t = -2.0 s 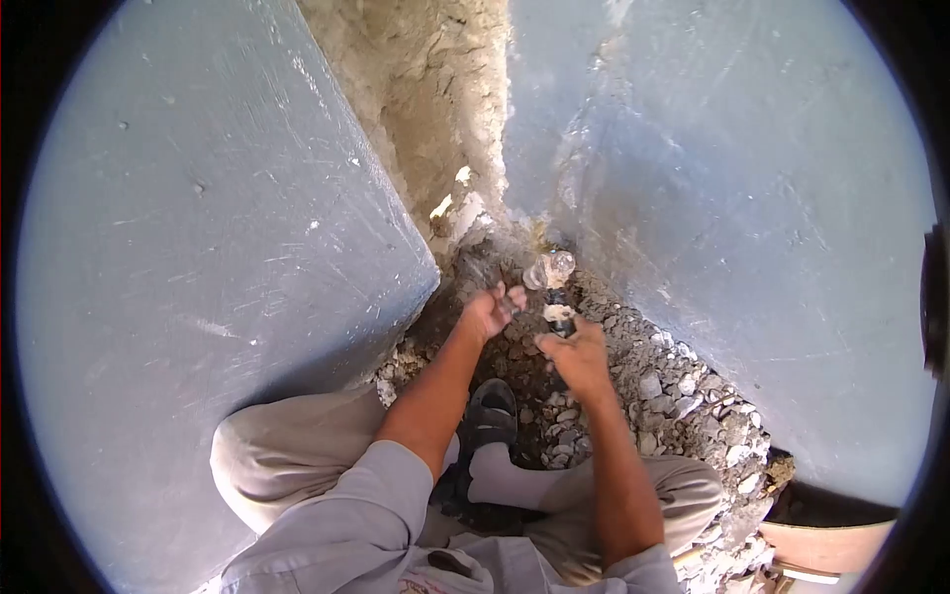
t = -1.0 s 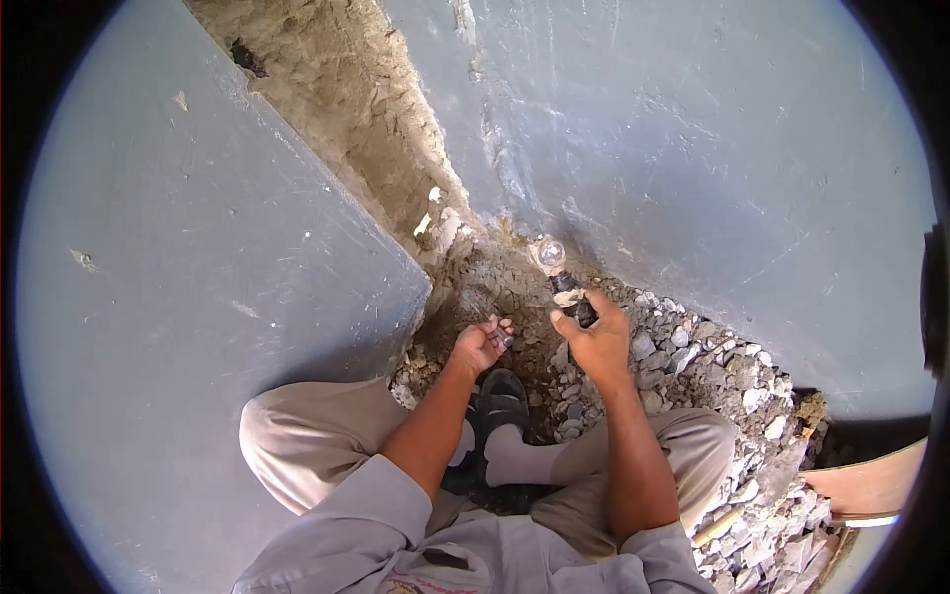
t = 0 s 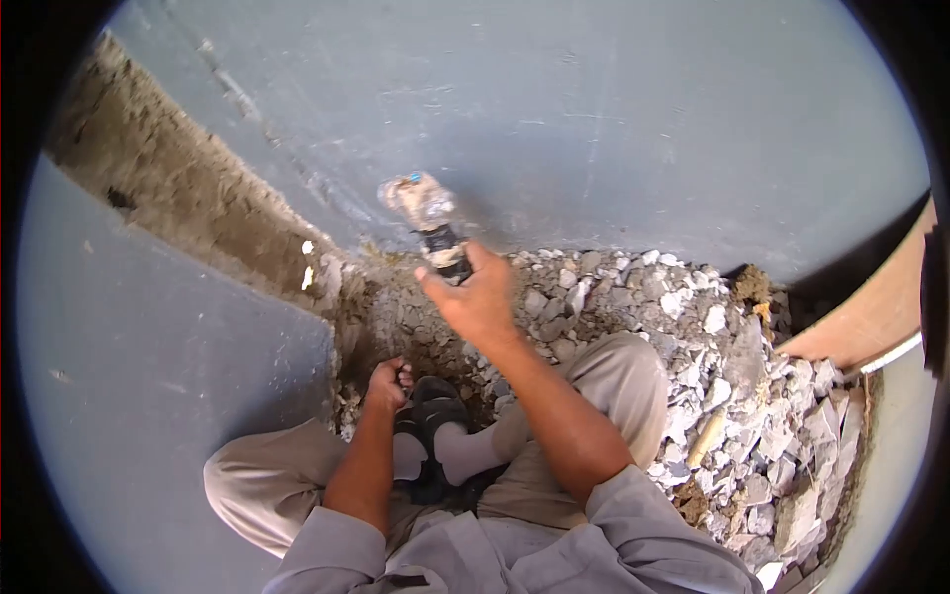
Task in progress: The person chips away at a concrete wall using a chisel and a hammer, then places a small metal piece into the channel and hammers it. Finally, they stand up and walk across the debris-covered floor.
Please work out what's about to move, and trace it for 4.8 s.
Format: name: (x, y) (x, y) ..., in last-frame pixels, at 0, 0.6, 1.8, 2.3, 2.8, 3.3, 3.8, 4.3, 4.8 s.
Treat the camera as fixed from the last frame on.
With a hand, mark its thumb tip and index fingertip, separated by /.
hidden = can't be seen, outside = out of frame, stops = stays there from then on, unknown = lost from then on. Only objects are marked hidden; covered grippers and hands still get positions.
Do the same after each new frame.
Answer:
hammer with black wrapped handle: (442, 248) (352, 349) (344, 378) (380, 354) (418, 293) (383, 298) (388, 299) (421, 260) (415, 224)
pointed steel chisel: (402, 379) (389, 355) (390, 364) (373, 332) (373, 302) (364, 295) stops
left hand: (400, 359)/(400, 362) (402, 355)/(405, 357) (386, 359)/(396, 360) (383, 333)/(394, 330) (372, 296)/(375, 294) (357, 286)/(358, 282) stops
right hand: (426, 272)/(447, 265) (361, 367)/(376, 349) (355, 397)/(367, 374) (374, 370)/(383, 353) (404, 313)/(410, 305) (380, 322)/(383, 312) (383, 323)/(385, 314) (384, 269)/(388, 268) (386, 224)/(392, 215)

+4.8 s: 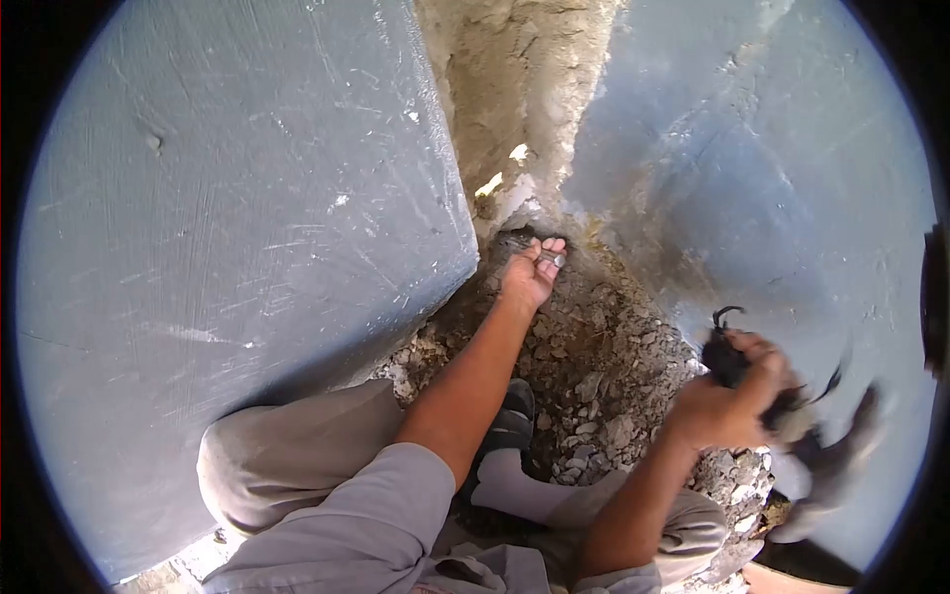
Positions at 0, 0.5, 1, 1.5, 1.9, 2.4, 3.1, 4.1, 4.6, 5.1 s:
hammer with black wrapped handle: (787, 417) (804, 385) (747, 330) (662, 290) (574, 325) (563, 314) (586, 307) (669, 312) (673, 320) (561, 300)
pointed steel chisel: (534, 252) (539, 258) (534, 248) (536, 254) (534, 246) (530, 254) (535, 247) (547, 317) (525, 266) (521, 249)
left hand: (532, 240)/(537, 239) (530, 243)/(533, 243) (525, 238)/(527, 234) (526, 237)/(530, 238) (524, 225)/(529, 226) (524, 235)/(532, 234) (523, 232)/(534, 235) (548, 303)/(552, 303) (521, 254)/(530, 255) (512, 233)/(527, 233)
right hand: (753, 352)/(757, 339) (748, 335)/(740, 333) (695, 315)/(698, 316) (621, 308)/(637, 294) (549, 332)/(555, 327) (541, 330)/(551, 320) (561, 329)/(572, 317) (642, 316)/(653, 308) (639, 321)/(656, 312) (553, 316)/(558, 310)

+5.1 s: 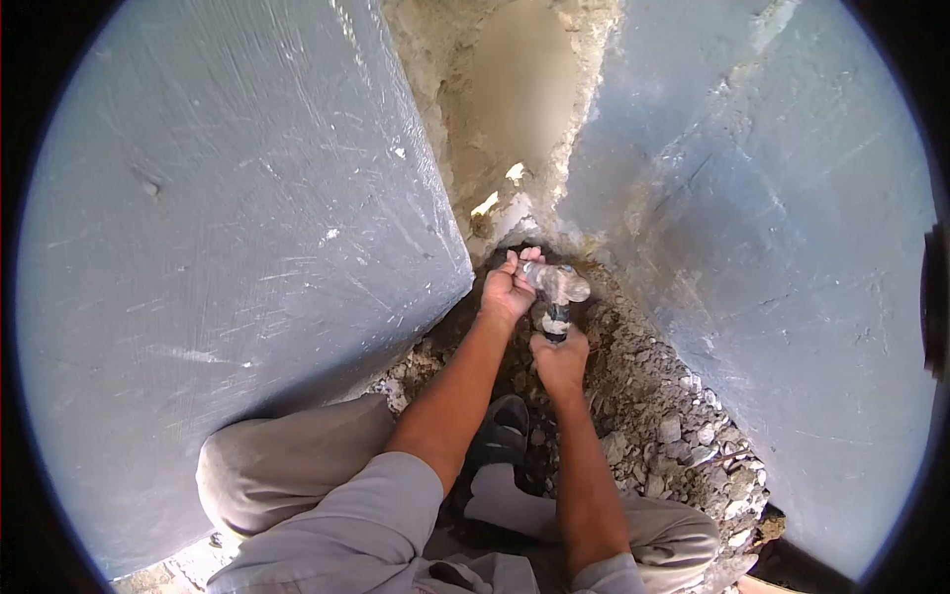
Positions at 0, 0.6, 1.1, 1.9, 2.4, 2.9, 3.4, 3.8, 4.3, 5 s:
hammer with black wrapped handle: (555, 319) (561, 320) (616, 329) (576, 315) (551, 327) (553, 317) (705, 381) (608, 329) (652, 398) (663, 396)
pointed steel chisel: (517, 267) (522, 265) (524, 261) (522, 261) (521, 270) (520, 272) (526, 268) (520, 267) (520, 285) (529, 291)
left hand: (508, 251)/(523, 251) (513, 249)/(518, 250) (511, 245)/(519, 246) (514, 247)/(523, 246) (513, 249)/(524, 248) (514, 256)/(531, 254) (512, 257)/(525, 256) (514, 257)/(519, 253) (517, 273)/(521, 273) (531, 282)/(538, 281)
right hand: (547, 335)/(551, 329) (543, 332)/(548, 325) (584, 320)/(587, 318) (551, 341)/(561, 328) (532, 339)/(541, 325) (535, 340)/(552, 327) (653, 322)/(651, 320) (588, 363)/(598, 359) (625, 427)/(629, 414) (636, 427)/(641, 409)

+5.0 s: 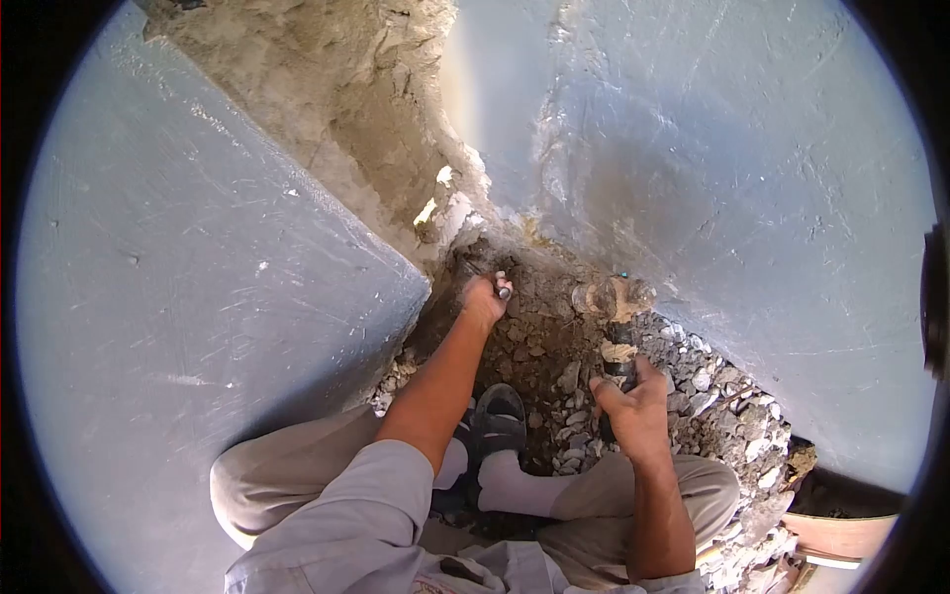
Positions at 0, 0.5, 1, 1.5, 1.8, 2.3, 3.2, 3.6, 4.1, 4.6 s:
hammer with black wrapped handle: (620, 347) (634, 347) (626, 350) (626, 363) (599, 333) (583, 298) (607, 297) (537, 321) (542, 328) (613, 299)
pointed steel chisel: (491, 282) (513, 304) (498, 320) (485, 307) (489, 286) (491, 278) (485, 285) (491, 286) (486, 287) (491, 294)
left hand: (491, 273)/(497, 271) (515, 304)/(517, 302) (499, 311)/(506, 314) (481, 303)/(487, 305) (481, 278)/(485, 279) (484, 271)/(490, 270) (479, 277)/(482, 274) (488, 275)/(490, 275) (479, 274)/(485, 275) (489, 289)/(495, 285)
right hand: (599, 384)/(602, 366) (611, 379)/(615, 366) (610, 383)/(616, 369) (597, 369)/(608, 353) (566, 334)/(575, 329) (560, 302)/(563, 298) (575, 304)/(588, 296) (522, 340)/(527, 334) (522, 346)/(526, 339) (579, 306)/(592, 298)

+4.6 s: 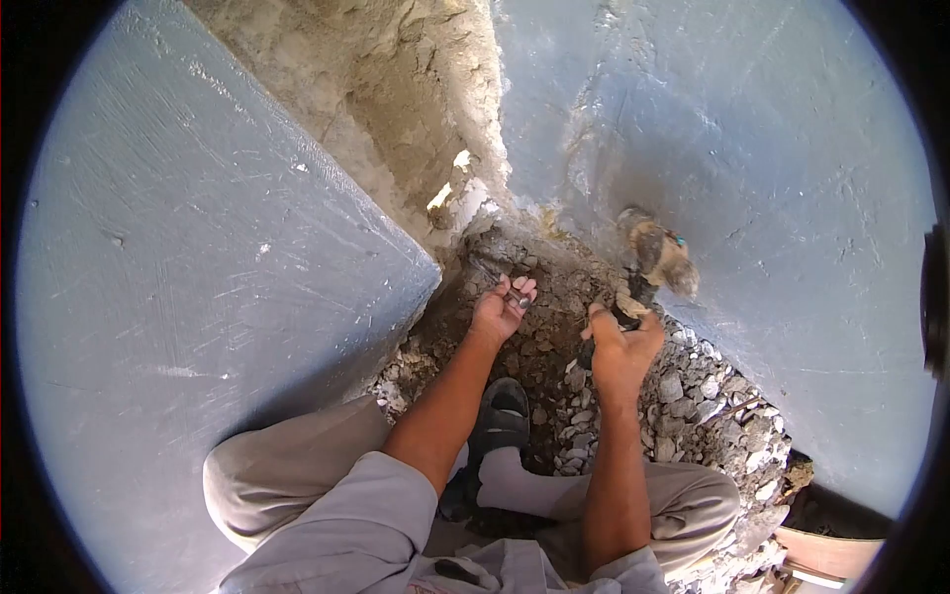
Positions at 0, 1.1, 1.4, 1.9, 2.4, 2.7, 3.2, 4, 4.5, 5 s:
hammer with black wrapped handle: (634, 301) (694, 333) (663, 380) (605, 361) (654, 394) (630, 356) (599, 350) (741, 434) (738, 416) (572, 350)
pointed steel chisel: (502, 285) (520, 286) (502, 289) (508, 275) (506, 277) (501, 279) (501, 279) (499, 278) (496, 279) (501, 336)
left hand: (501, 280)/(507, 276) (532, 285)/(538, 281) (516, 287)/(521, 283) (524, 268)/(526, 264) (517, 268)/(522, 267) (516, 274)/(518, 273) (509, 267)/(516, 267) (508, 265)/(513, 266) (498, 268)/(503, 270) (507, 321)/(510, 319)
right hand: (599, 306)/(612, 298) (648, 343)/(661, 335) (626, 389)/(634, 381) (573, 362)/(581, 359) (622, 369)/(626, 368) (597, 366)/(608, 357) (569, 368)/(575, 357) (711, 387)/(709, 382) (696, 378)/(697, 381) (550, 376)/(559, 370)

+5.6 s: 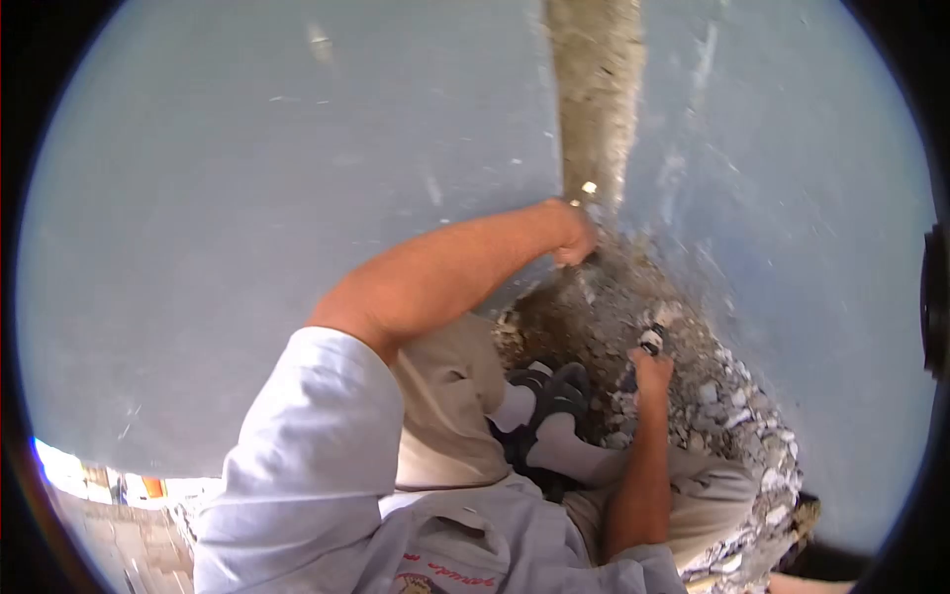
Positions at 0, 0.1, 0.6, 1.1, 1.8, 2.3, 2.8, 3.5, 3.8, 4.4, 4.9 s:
hammer with black wrapped handle: (652, 339) (644, 342) (601, 380) (616, 374) (749, 368) (771, 367) stops
pointed steel chisel: (585, 282) (574, 268) (495, 298) (499, 295) (514, 277) stops
left hand: (558, 260)/(555, 254) (536, 245)/(535, 240) (439, 282)/(452, 273) (437, 279)/(448, 272) (458, 283)/(466, 258) stops
right hand: (641, 352)/(644, 357) (632, 352)/(635, 356) (598, 377)/(597, 375) (613, 379)/(611, 366) (727, 364)/(740, 363) (745, 365)/(755, 368) (748, 362)/(756, 365) (754, 364)/(757, 365) (751, 364)/(757, 365) stops

